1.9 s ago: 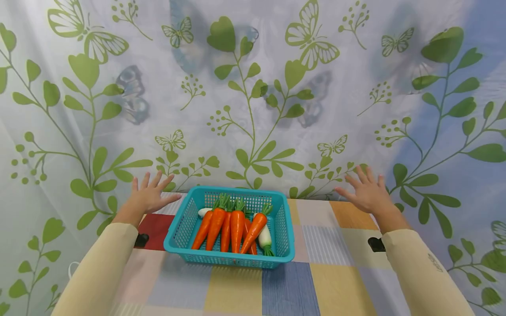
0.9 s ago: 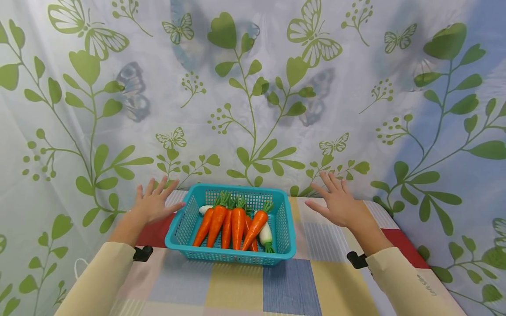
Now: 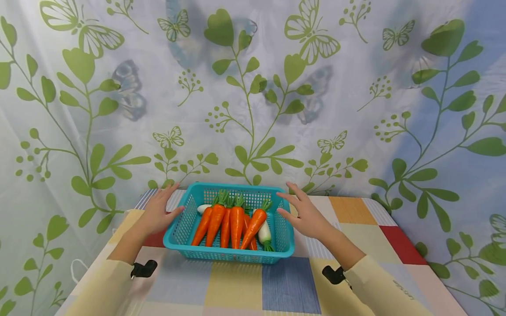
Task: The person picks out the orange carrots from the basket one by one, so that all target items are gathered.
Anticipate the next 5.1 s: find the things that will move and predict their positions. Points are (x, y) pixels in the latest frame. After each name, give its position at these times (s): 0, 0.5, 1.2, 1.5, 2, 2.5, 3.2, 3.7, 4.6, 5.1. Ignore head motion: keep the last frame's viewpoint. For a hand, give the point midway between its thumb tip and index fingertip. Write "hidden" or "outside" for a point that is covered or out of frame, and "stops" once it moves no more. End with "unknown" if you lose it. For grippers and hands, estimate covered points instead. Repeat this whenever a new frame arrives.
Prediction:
right hand: (282, 203) (272, 203) (266, 200) (262, 201) (260, 204) (259, 211) (261, 210) (258, 215) stops

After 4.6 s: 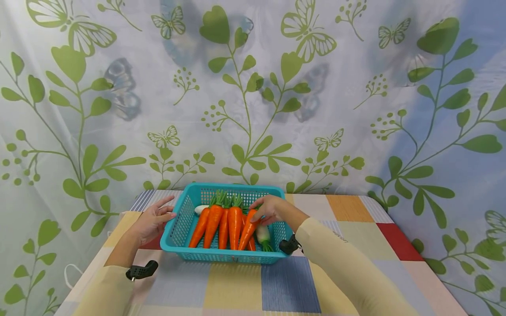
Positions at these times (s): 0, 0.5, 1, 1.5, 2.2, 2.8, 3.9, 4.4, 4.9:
orange carrot: (249, 226) (250, 226) (250, 224) (252, 216) (260, 210) (267, 206) (285, 204) (301, 205) (308, 218)
right hand: (253, 216) (253, 215) (252, 211) (255, 201) (262, 194) (268, 190) (290, 188) (307, 191) (314, 204)

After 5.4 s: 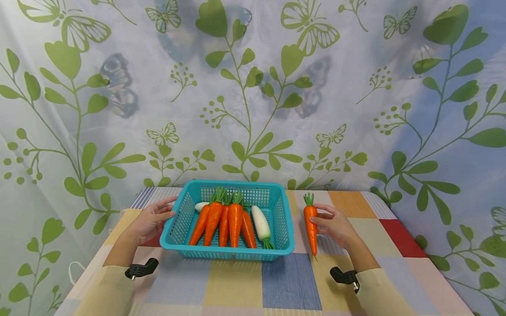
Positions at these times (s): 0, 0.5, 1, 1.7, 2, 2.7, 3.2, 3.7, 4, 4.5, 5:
orange carrot: (311, 226) (310, 231) (310, 232) (310, 232) (310, 232) (310, 237) stops
right hand: (316, 212) (314, 218) (313, 219) (316, 220) (316, 220) (317, 217) (311, 212) (301, 206) (294, 203) (279, 203) (265, 202)

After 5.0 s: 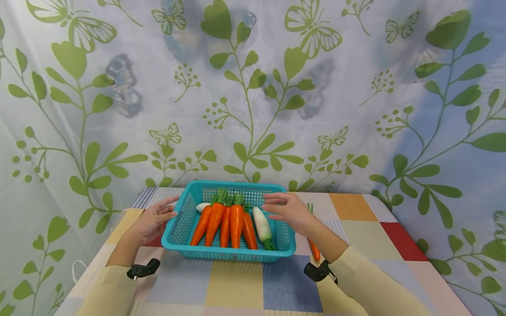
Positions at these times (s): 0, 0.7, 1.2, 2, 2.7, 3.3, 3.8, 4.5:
right hand: (267, 203) (250, 203) (243, 207) (238, 211) (235, 215) (236, 215) (237, 212) (236, 209)

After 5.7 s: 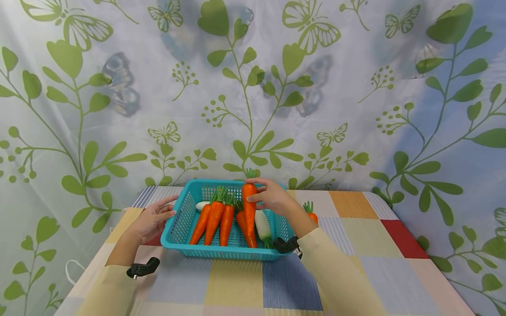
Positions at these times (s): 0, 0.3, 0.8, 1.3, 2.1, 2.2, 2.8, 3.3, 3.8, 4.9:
orange carrot: (250, 206) (255, 204) (265, 202) (275, 205) (292, 208) (297, 208) (314, 213) (322, 220) (326, 226) (326, 231)
right hand: (248, 190) (256, 188) (267, 185) (278, 188) (297, 192) (303, 193) (320, 197) (329, 204) (331, 212) (329, 219)

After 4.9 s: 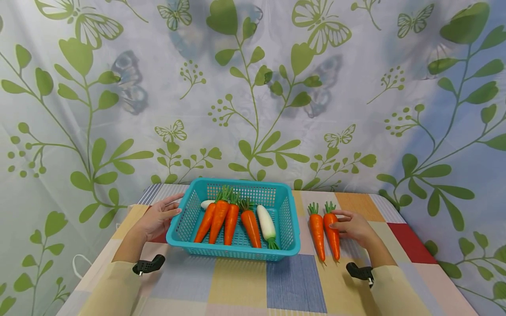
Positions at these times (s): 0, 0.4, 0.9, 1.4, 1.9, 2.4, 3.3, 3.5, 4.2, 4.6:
right hand: (335, 220) (334, 221) (334, 221) (334, 220) (337, 216) (329, 213) (299, 204) (292, 205) (273, 210) (264, 207)

